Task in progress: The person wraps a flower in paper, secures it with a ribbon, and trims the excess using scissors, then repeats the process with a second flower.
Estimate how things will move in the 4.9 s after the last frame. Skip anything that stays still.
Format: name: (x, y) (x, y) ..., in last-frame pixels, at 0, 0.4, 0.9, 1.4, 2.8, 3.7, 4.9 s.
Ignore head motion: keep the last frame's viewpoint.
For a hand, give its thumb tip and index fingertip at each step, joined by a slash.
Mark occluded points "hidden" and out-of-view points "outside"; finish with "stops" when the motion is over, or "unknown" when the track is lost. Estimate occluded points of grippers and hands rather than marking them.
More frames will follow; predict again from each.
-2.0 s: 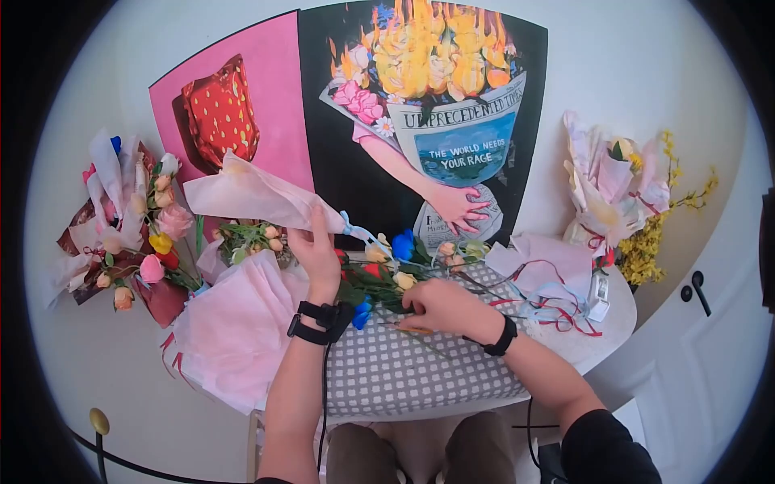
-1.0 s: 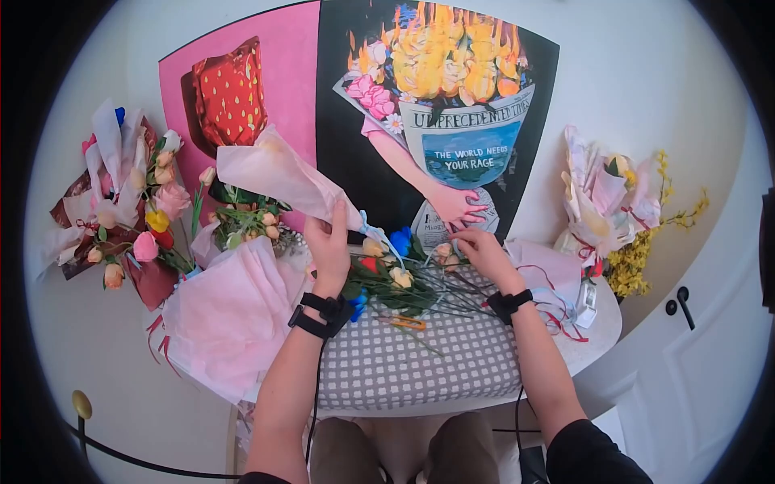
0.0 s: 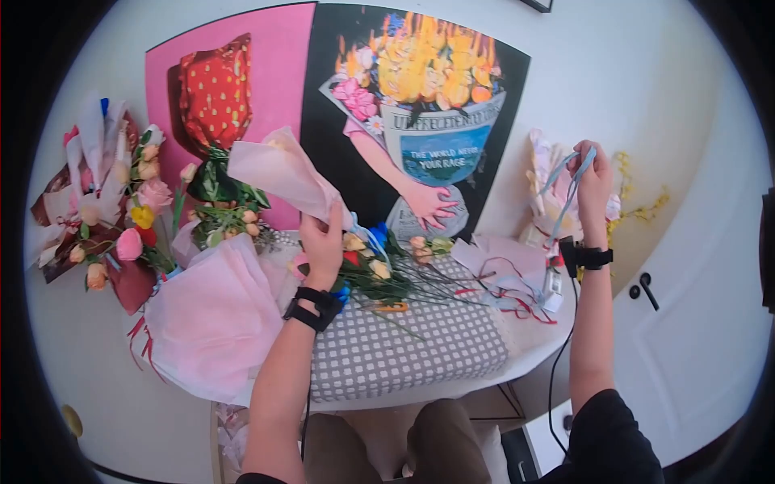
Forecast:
pink wrapping paper: (288, 177) (296, 176) (324, 174) (333, 171) (341, 182) (349, 185) (341, 191)
light blue ribbon: (569, 177) (608, 199) (548, 250) (496, 288) stops
light blue ribbon: (363, 235) (368, 237) (384, 247) (371, 246) (391, 258) (381, 257) (376, 258)
left hand: (337, 205)/(332, 198) (345, 206)/(342, 203) (362, 213)/(362, 207) (363, 214)/(359, 204) (367, 220)/(365, 225) (369, 217)/(367, 228) (347, 203)/(354, 213)
right hand: (584, 146)/(573, 149) (610, 186)/(602, 179) (456, 231)/(453, 222) (377, 255)/(388, 257) (400, 247)/(398, 254) (390, 257)/(391, 256) (421, 228)/(420, 226)

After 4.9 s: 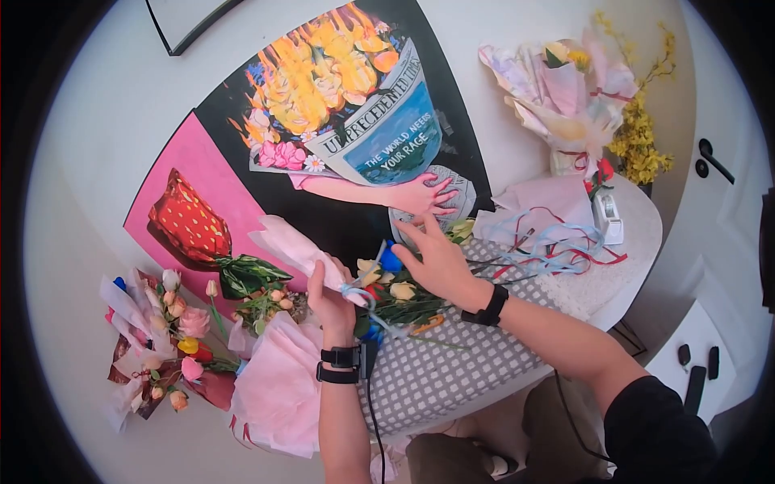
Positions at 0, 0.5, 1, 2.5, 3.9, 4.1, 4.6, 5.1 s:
pink wrapping paper: (303, 254) (293, 246) (268, 291) (320, 242) (308, 250) (309, 252) (312, 247) (290, 263)
light blue ribbon: (363, 300) (385, 295) (393, 242) (505, 249) hidden hidden hidden hidden
left hand: (314, 261)/(327, 265) (333, 257)/(338, 266) (275, 281)/(296, 283) (338, 262)/(354, 263) (344, 260)/(346, 258) (345, 260)/(343, 256) (342, 264)/(360, 266) (310, 260)/(330, 272)
right hand: (396, 245)/(401, 239) (381, 284)/(387, 278) (429, 211)/(431, 212) (370, 293)/(376, 293) (380, 302)/(382, 294) (378, 304)/(381, 297) (384, 289)/(384, 291) (413, 323)/(422, 315)

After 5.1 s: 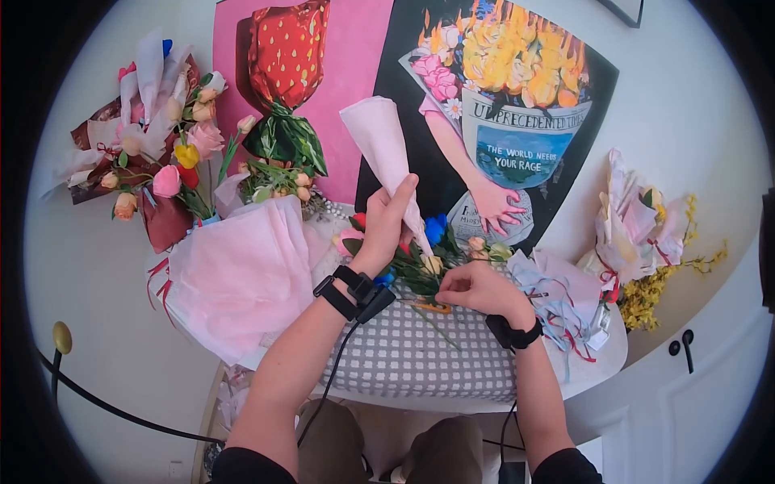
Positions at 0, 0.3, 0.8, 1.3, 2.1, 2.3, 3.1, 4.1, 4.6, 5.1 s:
pink wrapping paper: (386, 163) (387, 160) (372, 158) (354, 158) (369, 149) (374, 151) (387, 163) (393, 173) stops
cream rose: hidden hidden hidden hidden (335, 114) (347, 109) (357, 115) hidden hidden hidden
small orange scissors: (431, 306) (425, 304) (446, 284) (475, 238) (455, 246) (450, 248) (444, 247) (451, 241) (457, 239) (457, 238)
left hand: (412, 178)/(412, 202) (412, 178)/(410, 192) (399, 171)/(399, 191) (388, 169)/(390, 195) (407, 176)/(408, 188) (408, 178)/(410, 191) (412, 177)/(410, 193) (424, 184)/(421, 203) (427, 188)/(425, 208) (430, 189)/(429, 211)
right hand: (442, 298)/(449, 296) (434, 314)/(438, 305) (456, 285)/(459, 287) (483, 243)/(465, 236) (467, 238)/(457, 272) (464, 240)/(455, 274) (462, 244)/(458, 276) (470, 246)/(460, 265) (476, 244)/(474, 255) (477, 242)/(474, 254)

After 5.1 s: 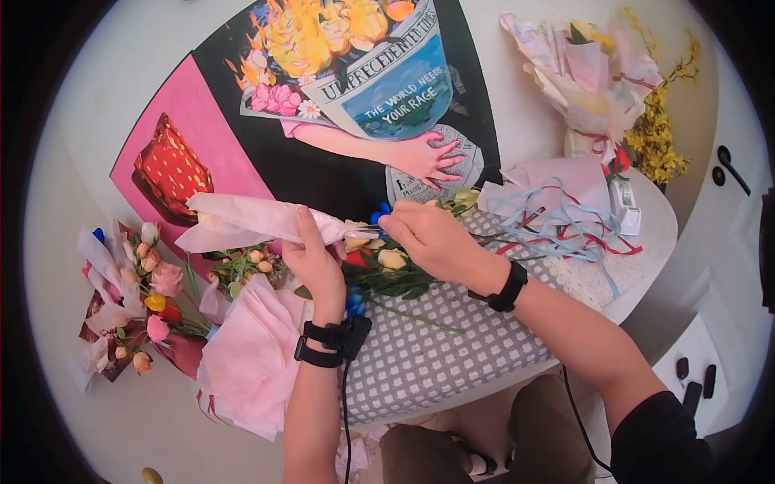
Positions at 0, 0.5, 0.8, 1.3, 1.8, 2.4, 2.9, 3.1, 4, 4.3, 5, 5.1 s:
pink wrapping paper: (264, 223) (264, 223) (267, 221) (264, 228) (260, 227) (260, 227) (267, 224) (268, 226) (298, 210) (274, 215) (265, 216) (266, 219)
small orange scissors: (374, 227) (371, 231) (372, 228) (374, 228) (372, 230) (373, 230) (375, 227) (377, 222) (382, 204) (375, 223) stops
left hand: (302, 208)/(321, 225) (303, 208)/(323, 225) (313, 209)/(329, 224) (303, 211)/(321, 226) (297, 213)/(314, 225) (302, 210)/(318, 224) (311, 208)/(329, 225) (319, 207)/(337, 225) (341, 207)/(357, 228) (305, 204)/(323, 222) (314, 204)/(329, 222) (311, 205)/(328, 222)
right hand: (385, 221)/(403, 231) (384, 228)/(402, 242) (384, 228)/(404, 243) (386, 224)/(408, 241) (385, 227)/(407, 242) (385, 227)/(405, 242) (387, 225)/(409, 233) (389, 220)/(410, 231) (394, 202)/(409, 228) (387, 218)/(412, 237) stops

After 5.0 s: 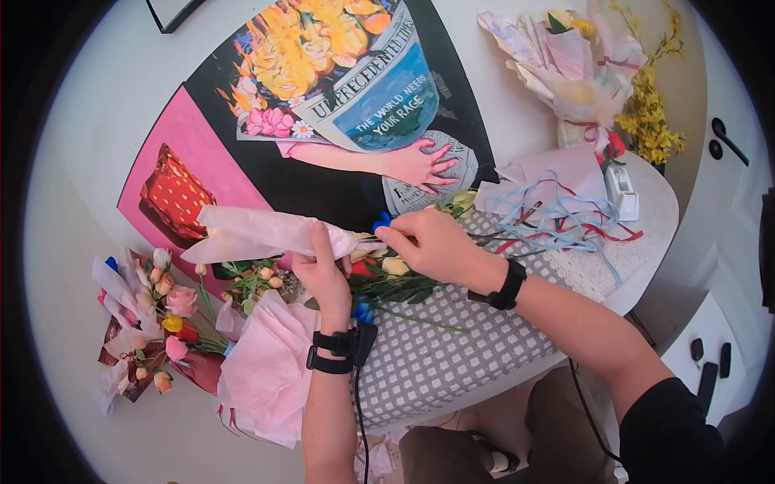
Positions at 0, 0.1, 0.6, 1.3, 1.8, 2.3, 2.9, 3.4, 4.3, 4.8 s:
pink wrapping paper: (269, 236) (270, 239) (268, 241) (294, 223) (282, 226) (281, 220) (282, 225) (285, 227) (296, 231) (304, 229)
small orange scissors: (371, 237) (370, 237) (372, 237) (371, 244) (384, 225) (388, 244) (399, 214) (400, 216) (384, 250) (378, 259)
left hand: (313, 221)/(330, 236) (310, 222)/(328, 237) (305, 223)/(323, 238) (339, 222)/(352, 237) (325, 222)/(338, 235) (336, 222)/(343, 234) (329, 222)/(340, 229) (318, 225)/(340, 238) (302, 233)/(339, 247) (314, 231)/(348, 248)
right hand: (383, 233)/(409, 244) (383, 233)/(409, 243) (385, 231)/(413, 242) (381, 238)/(401, 247) (376, 247)/(381, 233) (377, 253)/(386, 243) (382, 229)/(385, 238) (377, 229)/(374, 238) (370, 275)/(374, 270) (369, 292)/(369, 282)

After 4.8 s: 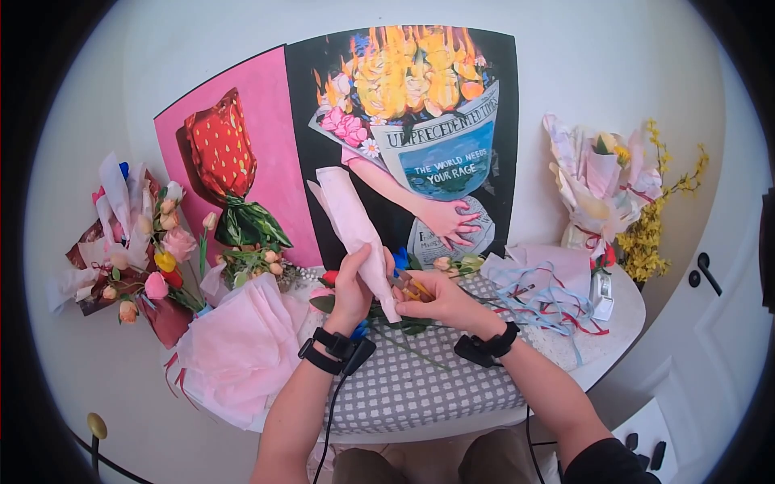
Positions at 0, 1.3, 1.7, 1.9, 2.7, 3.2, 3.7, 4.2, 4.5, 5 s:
pink wrapping paper: (356, 236) (346, 235) (355, 233) (356, 233) (384, 232) (403, 230) (417, 209) (415, 207) (403, 200) (243, 286)
cream rose: hidden hidden hidden hidden (352, 194) (339, 229) (304, 245) (345, 215) (289, 186) (144, 270)
small orange scissors: (413, 286) (418, 275) (427, 268) (436, 265) (446, 256) (464, 247) (488, 234) (485, 231) (477, 233) (459, 246)
left hand: (362, 240)/(383, 267) (349, 243)/(364, 260) (360, 240)/(381, 238) (341, 231)/(381, 233) (394, 259)/(382, 238) (385, 252)/(389, 251) (335, 239)/(346, 244) (377, 244)/(365, 250) (343, 236)/(325, 226) (184, 320)/(176, 307)
right hand: (397, 309)/(397, 301) (401, 290)/(404, 295) (406, 272)/(405, 285) (412, 267)/(414, 283) (422, 257)/(434, 272) (442, 240)/(449, 257) (470, 229)/(471, 242) (464, 230)/(465, 236) (460, 231)/(457, 238) (438, 246)/(437, 257)

